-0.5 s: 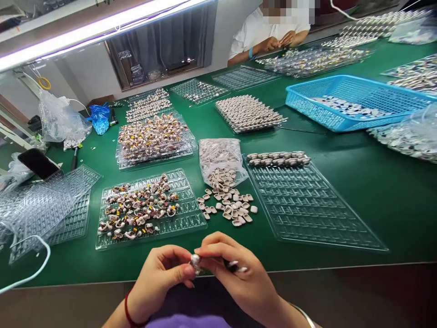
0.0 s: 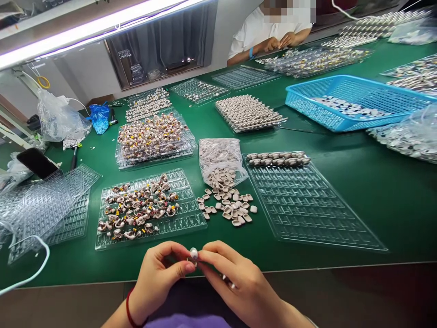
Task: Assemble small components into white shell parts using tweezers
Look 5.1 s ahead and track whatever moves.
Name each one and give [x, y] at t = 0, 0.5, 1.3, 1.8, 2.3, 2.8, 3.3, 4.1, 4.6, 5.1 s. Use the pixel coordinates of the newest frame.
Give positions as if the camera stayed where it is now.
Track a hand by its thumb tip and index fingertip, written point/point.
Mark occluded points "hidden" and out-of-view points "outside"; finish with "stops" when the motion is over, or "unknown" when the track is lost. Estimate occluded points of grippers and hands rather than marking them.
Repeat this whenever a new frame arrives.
white-tipped tweezers: [228, 282] [224, 264] [223, 257] [223, 258] [220, 257] [221, 262] [221, 265] [218, 270] [217, 260] [216, 255]
white clip earbud assembly: [193, 256] [199, 260] [198, 263] [198, 263] [195, 262] [193, 264] [192, 268] [192, 269] [194, 265] [194, 262]
left hand: [198, 267]/[191, 261] [197, 266]/[198, 264] [190, 267]/[201, 263] [188, 265]/[199, 264] [193, 269]/[193, 265] [194, 275]/[189, 270] [191, 276]/[188, 273] [192, 276]/[189, 275] [198, 275]/[191, 272] [196, 271]/[191, 272]
right hand: [203, 260]/[192, 262] [209, 265]/[203, 271] [192, 272]/[197, 269] [190, 271]/[200, 269] [189, 266]/[198, 268] [193, 266]/[197, 273] [197, 272]/[197, 280] [198, 272]/[200, 282] [194, 277]/[197, 273] [197, 272]/[196, 272]

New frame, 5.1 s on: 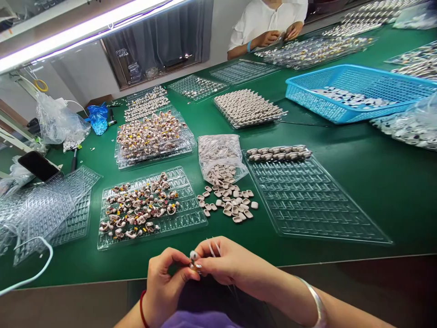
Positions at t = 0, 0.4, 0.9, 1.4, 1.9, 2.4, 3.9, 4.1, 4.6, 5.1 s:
white-tipped tweezers: [216, 252] [218, 251] [222, 261] [208, 239] [193, 244] [189, 246] hidden hidden hidden hidden
white clip earbud assembly: [195, 260] [194, 257] [196, 264] [185, 246] [187, 248] stops
left hand: [197, 268]/[191, 269] [197, 269]/[193, 265] [202, 277]/[199, 265] [186, 249]/[190, 248] [182, 250]/[189, 249] stops
right hand: [198, 270]/[197, 269] [193, 266]/[196, 264] [194, 264]/[192, 258] [206, 250]/[190, 228] [209, 244]/[194, 244] [202, 250]/[197, 252] [203, 254]/[197, 254] [200, 255]/[195, 253] [203, 256]/[196, 254] [201, 259]/[196, 259]

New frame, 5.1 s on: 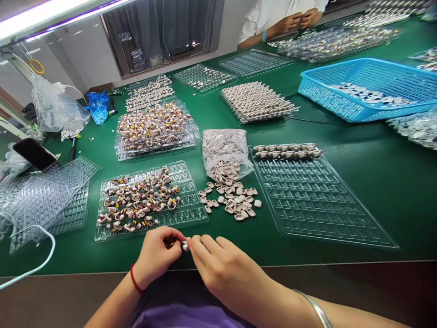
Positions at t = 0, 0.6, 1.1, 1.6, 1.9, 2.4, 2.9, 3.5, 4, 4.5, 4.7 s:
white-tipped tweezers: hidden [208, 278] [222, 282] [231, 285] [231, 279] [211, 248] [201, 261] [198, 259] [227, 262] [210, 255] [205, 261]
white clip earbud assembly: [185, 245] [193, 265] [201, 269] [202, 274] [203, 278] [187, 258] [184, 258] [182, 254] [185, 257] [188, 255] [183, 252]
left hand: [179, 245]/[187, 244] [197, 266]/[183, 248] [194, 261]/[188, 260] [202, 275]/[190, 267] [199, 276]/[187, 261] [191, 260]/[187, 257] [187, 260]/[181, 256] [187, 258]/[181, 252] [191, 261]/[184, 257] [191, 258]/[186, 253] [189, 256]/[183, 251]
right hand: [199, 255]/[195, 254] [199, 259]/[193, 270] [209, 262]/[205, 274] [207, 269]/[206, 282] [203, 273]/[205, 274] [208, 261]/[198, 241] [216, 268]/[198, 257] [218, 268]/[198, 255] [205, 267]/[200, 256] [204, 265]/[197, 250] [212, 268]/[199, 254]

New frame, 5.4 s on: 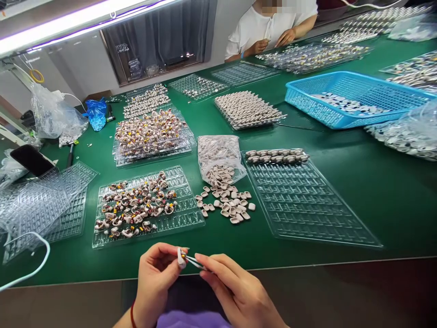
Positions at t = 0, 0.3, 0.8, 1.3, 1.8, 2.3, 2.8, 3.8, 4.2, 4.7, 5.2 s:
white-tipped tweezers: [198, 263] [195, 262] [222, 226] [219, 231] [231, 271] [228, 263] [226, 264] [226, 263] [228, 266] [232, 268] [234, 269]
white clip earbud assembly: [182, 258] [181, 258] [174, 251] [176, 251] [181, 257] [183, 259] [191, 259] [193, 257] [193, 260] [194, 266] [197, 265]
left hand: [186, 259]/[180, 256] [185, 260]/[180, 257] [179, 252]/[173, 249] [181, 253]/[174, 250] [187, 259]/[180, 255] [189, 261]/[182, 258] [194, 266]/[191, 256] [192, 268]/[188, 260] [192, 270]/[189, 264] [194, 276]/[189, 273] [195, 274]/[195, 271]
right hand: [209, 273]/[194, 258] [211, 274]/[194, 257] [214, 228]/[205, 218] [209, 227]/[201, 225] [207, 261]/[192, 257] [196, 263]/[193, 255] [196, 261]/[194, 260] [195, 262]/[192, 263] [194, 265]/[191, 267] [194, 273]/[195, 279] [194, 274]/[198, 281]

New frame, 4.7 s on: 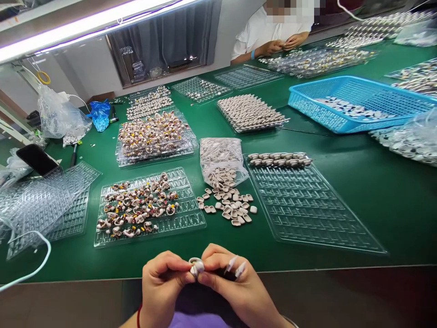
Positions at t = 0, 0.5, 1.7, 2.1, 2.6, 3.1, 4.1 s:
white-tipped tweezers: [234, 269] [236, 270] [211, 283] [225, 282] [227, 293] [222, 301] [235, 304]
white clip earbud assembly: [195, 266] [198, 265] [196, 270] [195, 273] [197, 276] [205, 278] [211, 277]
small white shell cap: [199, 267] [201, 265] [195, 264] [194, 267] [196, 271] [203, 278] [209, 278]
left hand: [196, 276]/[190, 273] [196, 274]/[197, 271] [203, 289]/[188, 264] [194, 263]/[200, 273] [191, 262]/[197, 282] [194, 270]/[203, 291] [199, 266]/[207, 287]
right hand: [195, 273]/[196, 280] [195, 274]/[199, 281] [204, 270]/[185, 258] [205, 274]/[191, 259] [211, 280]/[193, 261] [212, 282]/[193, 263] [213, 285]/[201, 266]

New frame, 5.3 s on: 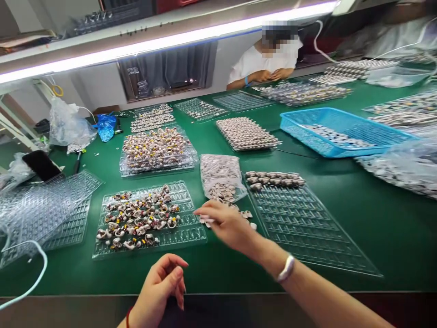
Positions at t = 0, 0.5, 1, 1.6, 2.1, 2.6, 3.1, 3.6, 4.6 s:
white-tipped tweezers: [207, 220] [185, 231] [206, 247] [235, 276] [232, 274] [239, 296] [242, 308] [249, 314] [247, 287]
white clip earbud assembly: [172, 221] [172, 223] [189, 231] [198, 267] [198, 270] [200, 276] [201, 281] [205, 291] [207, 269]
white clip earbud assembly: [160, 224] [160, 224] [175, 233] stops
left hand: [181, 267]/[185, 269] [163, 256]/[166, 256] [172, 239]/[175, 231] [192, 261]/[195, 258] [197, 276]/[195, 265] [200, 280]/[202, 277] [198, 285]/[207, 275] [203, 295]/[213, 291] [203, 293]/[204, 287]
right hand: [207, 215]/[196, 213] [186, 232]/[175, 225] [205, 239]/[189, 236] [209, 266]/[200, 260] [204, 272]/[198, 267] [207, 281]/[205, 280] [209, 285]/[205, 286] [211, 292]/[208, 303] [220, 265]/[210, 272]

